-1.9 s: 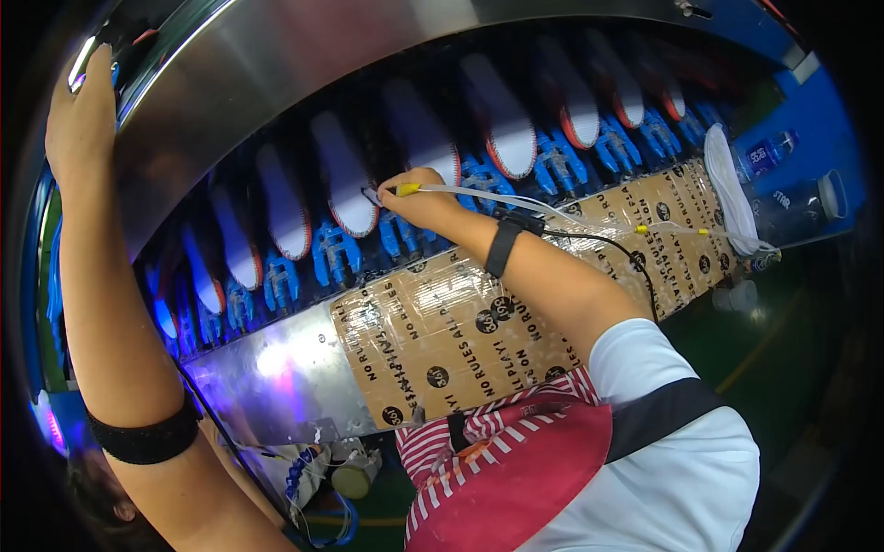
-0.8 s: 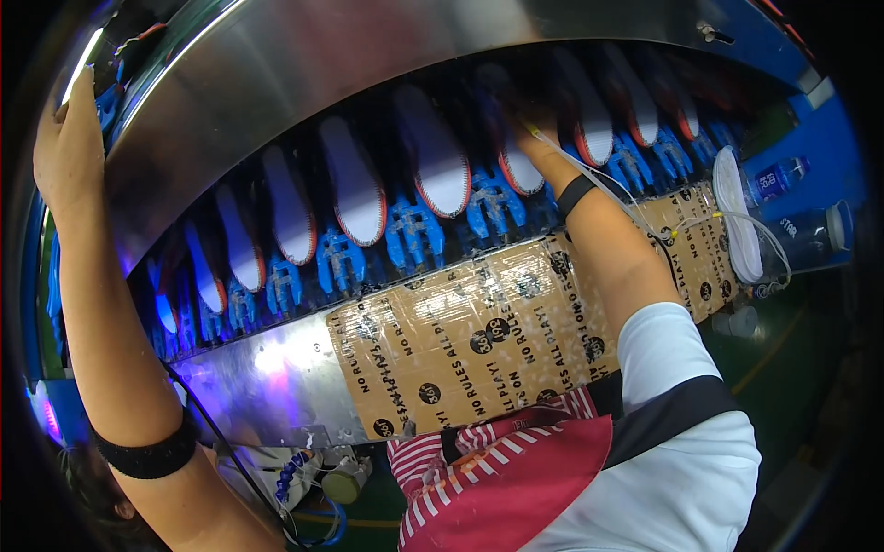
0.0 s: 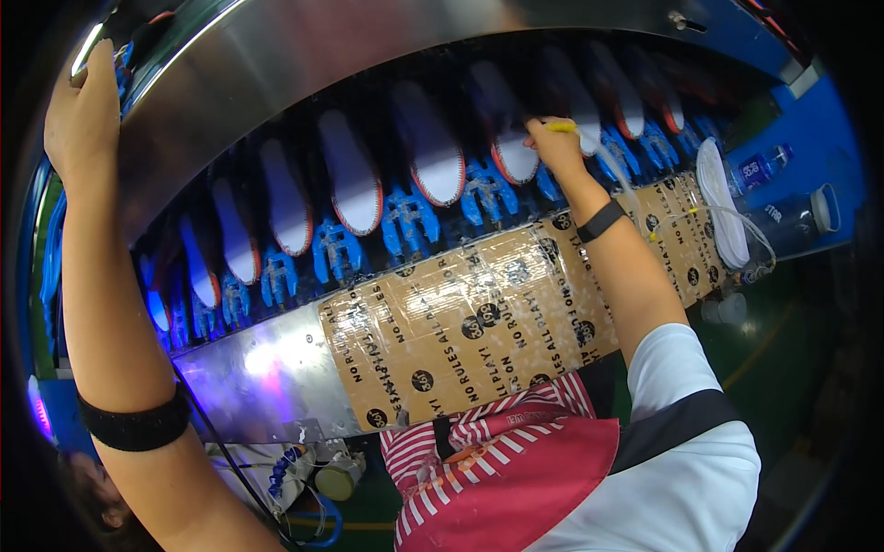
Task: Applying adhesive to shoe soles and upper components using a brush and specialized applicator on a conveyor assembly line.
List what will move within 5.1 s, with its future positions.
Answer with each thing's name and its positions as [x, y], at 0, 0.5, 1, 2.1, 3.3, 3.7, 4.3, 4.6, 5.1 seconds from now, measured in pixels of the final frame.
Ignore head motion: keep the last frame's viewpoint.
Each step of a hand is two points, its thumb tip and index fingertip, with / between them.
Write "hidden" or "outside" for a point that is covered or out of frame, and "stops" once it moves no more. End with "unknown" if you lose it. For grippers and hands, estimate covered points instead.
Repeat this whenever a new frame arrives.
glue brush with black and yellow handle: [544, 131] [589, 175] [549, 155] [445, 111] [463, 140] [517, 173] [557, 183] [526, 119] [469, 109]
right hand: [523, 120]/[525, 125] [621, 150]/[599, 173] [561, 138]/[547, 150] [429, 108]/[431, 98] [452, 138]/[453, 124] [526, 151]/[517, 168] [574, 164]/[559, 179] [513, 107]/[505, 113] [458, 105]/[456, 96]

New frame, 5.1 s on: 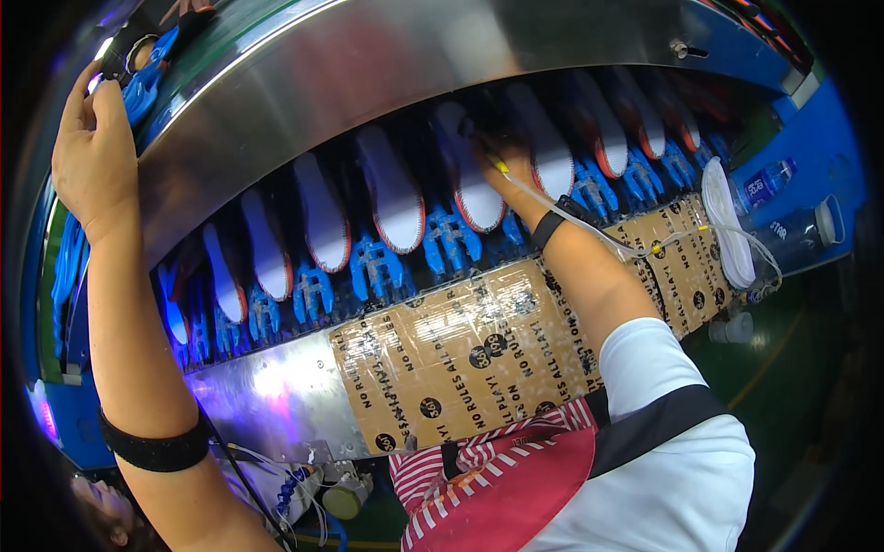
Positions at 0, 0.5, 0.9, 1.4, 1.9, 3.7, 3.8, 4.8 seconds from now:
glue brush with black and yellow handle: [486, 149] [506, 171] [537, 211] [552, 233] [528, 187] [543, 256] [558, 255] [715, 414]
blue shoe sole with orange trim: [142, 86] [142, 86] [142, 86] [142, 86] [142, 86] [142, 86] [142, 86] [82, 172]
left hand: [108, 83]/[100, 68] [108, 84]/[100, 68] [108, 87]/[96, 74] [107, 89]/[89, 83] [102, 101]/[92, 84] unknown
right hand: [475, 145]/[474, 136] [500, 169]/[498, 157] [531, 201]/[527, 204] [567, 212]/[557, 224] [523, 173]/[515, 174] [529, 244]/[526, 243] [565, 239]/[546, 248] [751, 398]/[716, 400]

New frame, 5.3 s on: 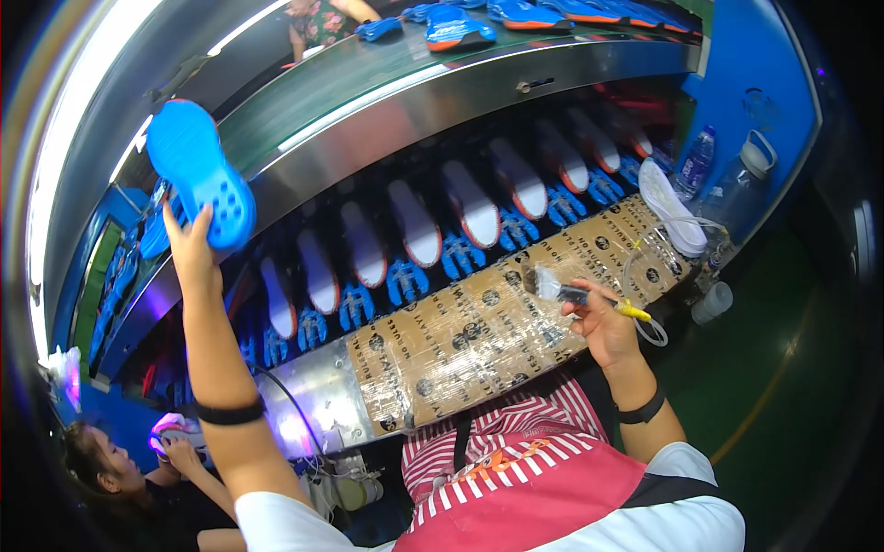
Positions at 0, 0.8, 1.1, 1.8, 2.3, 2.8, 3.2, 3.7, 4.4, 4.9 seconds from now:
glue brush with black and yellow handle: [580, 295] [564, 318] [538, 308] [567, 294] [520, 340] [480, 368] [478, 368] [491, 352] [488, 367] [487, 370]
blue shoe sole with orange trim: [202, 174] [405, 394] [412, 377] [507, 320] [457, 352] [445, 366] [444, 365] [445, 367] [439, 380] [436, 372]
left hand: [210, 209]/[175, 197] [380, 407]/[416, 384] [390, 390]/[427, 371] [487, 323]/[526, 320] [445, 355]/[464, 349] [454, 375]/[463, 370] [450, 372]/[456, 370] [454, 381]/[450, 376] [415, 405]/[434, 395] [421, 393]/[457, 381]
right hand: [597, 290]/[573, 281] [572, 319]/[554, 307] [550, 307]/[536, 297] [569, 292]/[559, 285] [522, 341]/[511, 332] [483, 368]/[474, 359] [481, 365]/[471, 359] [503, 344]/[485, 344] [498, 358]/[485, 356] [488, 374]/[480, 361]

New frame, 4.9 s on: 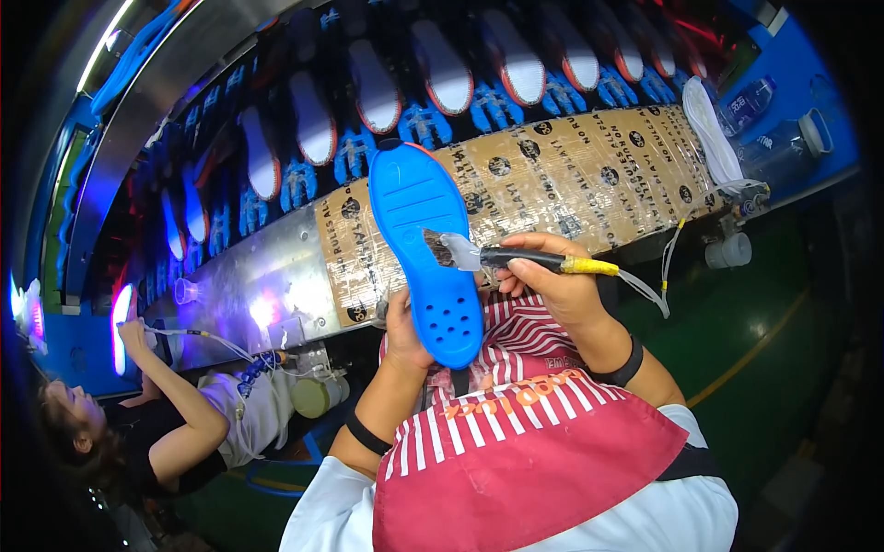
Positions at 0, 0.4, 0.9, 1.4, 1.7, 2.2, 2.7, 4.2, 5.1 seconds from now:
glue brush with black and yellow handle: [514, 258] [515, 259] [501, 292] [476, 333] [471, 334] [492, 350] [470, 348] [511, 289] [454, 274]
blue shoe sole with orange trim: [427, 253] [466, 248] [440, 244] [414, 227] [398, 222] [374, 211] [487, 241] [375, 250] [451, 215]
left hand: [402, 281]/[457, 269] [446, 288]/[483, 274] [427, 287]/[463, 269] [404, 275]/[466, 241] [390, 268]/[451, 228] [358, 262]/[423, 220] [433, 252]/[457, 255] [326, 252]/[375, 224] [403, 264]/[444, 230]
right hand: [515, 264]/[502, 241] [505, 262]/[500, 237] [491, 294]/[489, 270] [471, 335]/[463, 312] [462, 340]/[454, 317] [483, 367]/[464, 348] [476, 352]/[453, 343] [506, 307]/[498, 280] [460, 274]/[451, 247]

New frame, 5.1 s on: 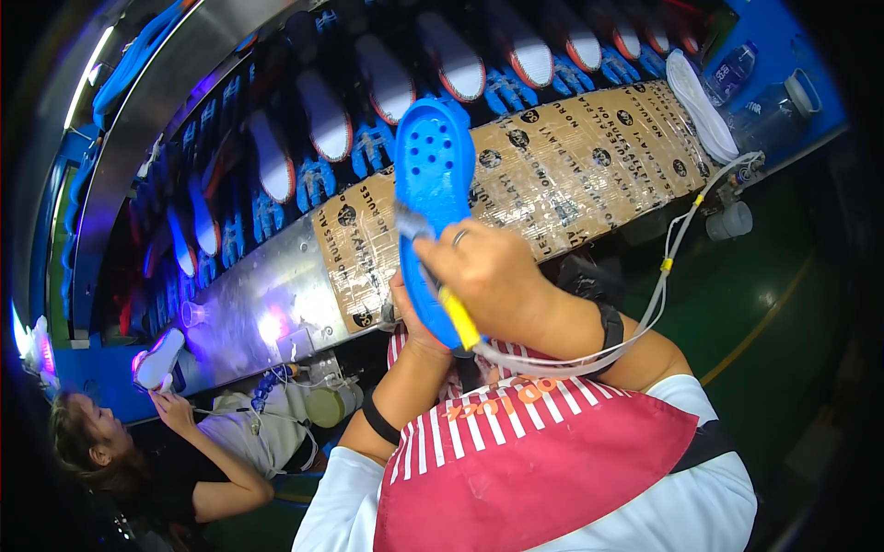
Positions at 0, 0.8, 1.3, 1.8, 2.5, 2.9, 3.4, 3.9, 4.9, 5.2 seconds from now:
glue brush with black and yellow handle: [434, 273] [434, 334] [452, 334] [469, 338] [469, 359] [465, 355] [459, 308] [492, 264] [676, 192] [719, 211]
blue shoe sole with orange trim: [435, 214] [380, 204] [348, 201] [341, 203] [462, 251] [446, 282] [445, 268] [419, 247] [413, 74] hidden
left hand: [392, 267]/[430, 230] [338, 265]/[409, 204] [309, 263]/[380, 200] [305, 268]/[365, 201] [383, 237]/[423, 229] [402, 248]/[431, 253] [387, 251]/[422, 251] [366, 250]/[411, 236] [284, 225]/[256, 109] unknown
right hand: [440, 273]/[427, 247] [430, 334]/[408, 318] [446, 359]/[420, 338] [463, 356]/[442, 337] [470, 361]/[442, 353] [474, 358]/[448, 355] [452, 324]/[444, 302] [482, 277]/[475, 253] [667, 198]/[658, 175] [718, 214]/[709, 194]

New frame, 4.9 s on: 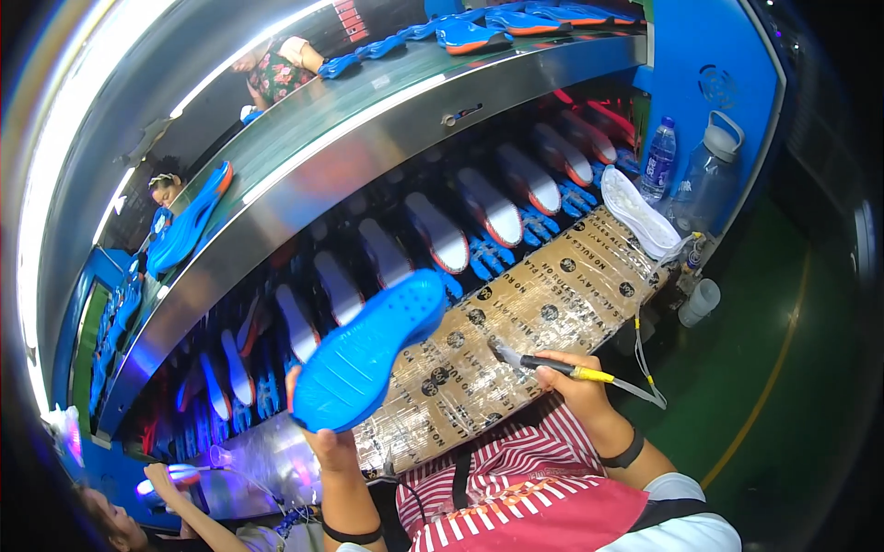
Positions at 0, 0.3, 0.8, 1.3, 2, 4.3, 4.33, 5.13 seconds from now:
glue brush with black and yellow handle: [550, 364] [593, 361] [674, 345] [683, 348] [591, 378] [455, 457] [459, 463] [464, 466]
blue shoe sole with orange trim: [367, 351] [335, 140] [424, 46] [440, 34] [345, 63] hidden hidden hidden
blue shoe sole with orange trim: [189, 222] [189, 222] [189, 222] [189, 222] [197, 230] [417, 377] [414, 380] [440, 362]
left hand: [324, 431]/[296, 366] [290, 250]/[249, 185] [471, 62]/[371, 34] [478, 44]/[403, 27] [165, 253]/[159, 268] [416, 414]/[454, 392] [412, 413]/[452, 392] [400, 398]/[428, 390]
right hand: [540, 373]/[536, 356] [588, 366]/[584, 352] [672, 348]/[666, 336] [681, 349]/[676, 339] [589, 381]/[586, 369] [453, 461]/[444, 448] [455, 464]/[444, 451] [463, 473]/[447, 464]

